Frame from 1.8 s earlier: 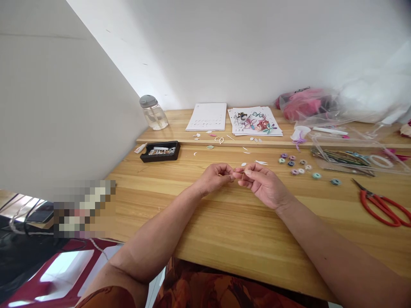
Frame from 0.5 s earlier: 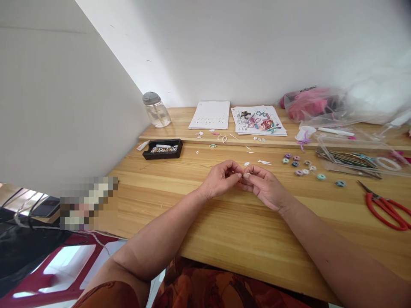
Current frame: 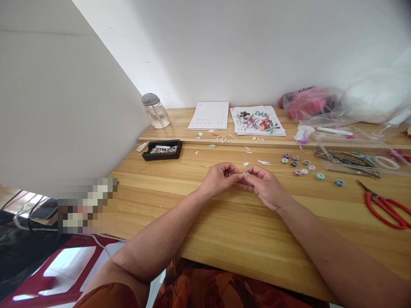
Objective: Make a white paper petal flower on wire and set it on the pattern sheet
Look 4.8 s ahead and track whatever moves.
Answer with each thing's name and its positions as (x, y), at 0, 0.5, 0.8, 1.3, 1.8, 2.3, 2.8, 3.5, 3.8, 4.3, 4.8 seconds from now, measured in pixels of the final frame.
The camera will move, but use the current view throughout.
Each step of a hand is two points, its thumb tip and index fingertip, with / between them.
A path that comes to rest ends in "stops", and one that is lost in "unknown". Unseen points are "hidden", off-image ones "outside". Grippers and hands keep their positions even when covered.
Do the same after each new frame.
right hand: (242, 173)/(245, 177) (242, 174)/(243, 176) (242, 173)/(243, 174) (241, 173)/(246, 176) (241, 174)/(244, 176) (240, 173)/(244, 175) (240, 175)/(244, 177) (240, 174)/(244, 176) (240, 175)/(242, 176) (240, 176)/(240, 174) (239, 180)/(238, 172)

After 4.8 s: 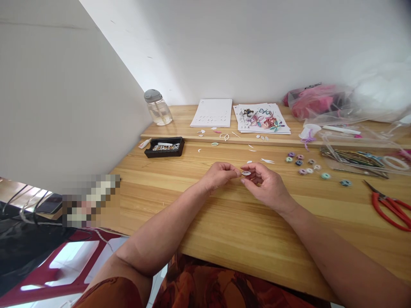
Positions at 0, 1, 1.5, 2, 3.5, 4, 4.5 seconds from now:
white paper petal on thin wire: (246, 173) (244, 175) (247, 174) (245, 174) (253, 180) stops
left hand: (243, 173)/(238, 176) (244, 175)/(239, 177) (242, 174)/(243, 177) (244, 174)/(240, 176) (250, 180)/(247, 181) (249, 179)/(246, 180) (252, 181)/(246, 182)
right hand: (243, 178)/(242, 170) (248, 175)/(247, 178) (246, 173)/(248, 179) (247, 173)/(247, 176) (253, 180)/(256, 185) (256, 173)/(253, 184) (256, 181)/(254, 184)

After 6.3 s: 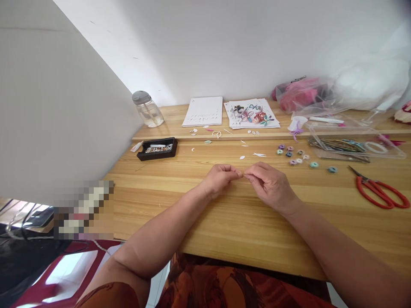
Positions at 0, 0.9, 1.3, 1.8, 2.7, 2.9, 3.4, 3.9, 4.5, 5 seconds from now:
white paper petal on thin wire: (245, 175) (247, 173) (248, 172) (253, 170) (249, 176) (251, 175) (256, 169) (250, 171) (254, 173) (254, 172)
right hand: (250, 175)/(245, 178) (247, 174)/(247, 176) (245, 172)/(246, 173) (246, 170)/(248, 174) (245, 179)/(246, 182) (247, 176)/(248, 179) (249, 171)/(250, 172) (253, 169)/(255, 175) (245, 174)/(249, 178) (247, 174)/(250, 177)

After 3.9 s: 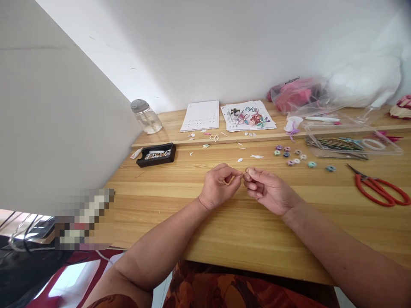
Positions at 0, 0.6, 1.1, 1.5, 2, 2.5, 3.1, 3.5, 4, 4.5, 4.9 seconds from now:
left hand: (240, 175)/(240, 178) (241, 178)/(241, 180) (241, 174)/(236, 177) (242, 174)/(236, 176) (244, 178)/(242, 182) (240, 172)/(235, 175) (236, 167)/(230, 170) (237, 182)/(244, 180) (238, 184)/(240, 185) (243, 181)/(240, 182) (241, 179)/(238, 181)
right hand: (249, 172)/(252, 177) (242, 177)/(246, 181) (244, 176)/(247, 180) (245, 172)/(250, 176) (244, 172)/(249, 177) (247, 176)/(252, 180) (244, 175)/(247, 179) (244, 182)/(244, 183) (244, 183)/(244, 184) (244, 179)/(244, 181) (242, 178)/(243, 177)

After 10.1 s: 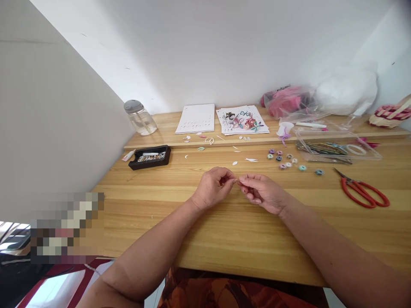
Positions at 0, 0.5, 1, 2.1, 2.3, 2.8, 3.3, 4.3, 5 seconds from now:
white paper petal on thin wire: (240, 180) (237, 180) (242, 177) (237, 176) (236, 176) (232, 173) (230, 175) (233, 181) (238, 186)
red-handled scissors: (356, 189) (356, 189) (356, 189) (356, 189) (356, 189) (356, 189) (356, 189) (269, 220) (250, 211)
left hand: (236, 180)/(234, 182) (234, 180)/(229, 186) (226, 166)/(228, 169) (236, 174)/(233, 177) (233, 172)/(233, 175) (226, 167)/(224, 170) (227, 169)/(226, 172) (233, 176)/(233, 178) (241, 184)/(240, 184)
right hand: (238, 179)/(242, 186) (241, 181)/(238, 185) (242, 177)/(243, 181) (239, 176)/(237, 179) (235, 179)/(234, 183) (244, 174)/(245, 177) (353, 191)/(354, 188) (263, 210)/(263, 221) (244, 197)/(250, 216)

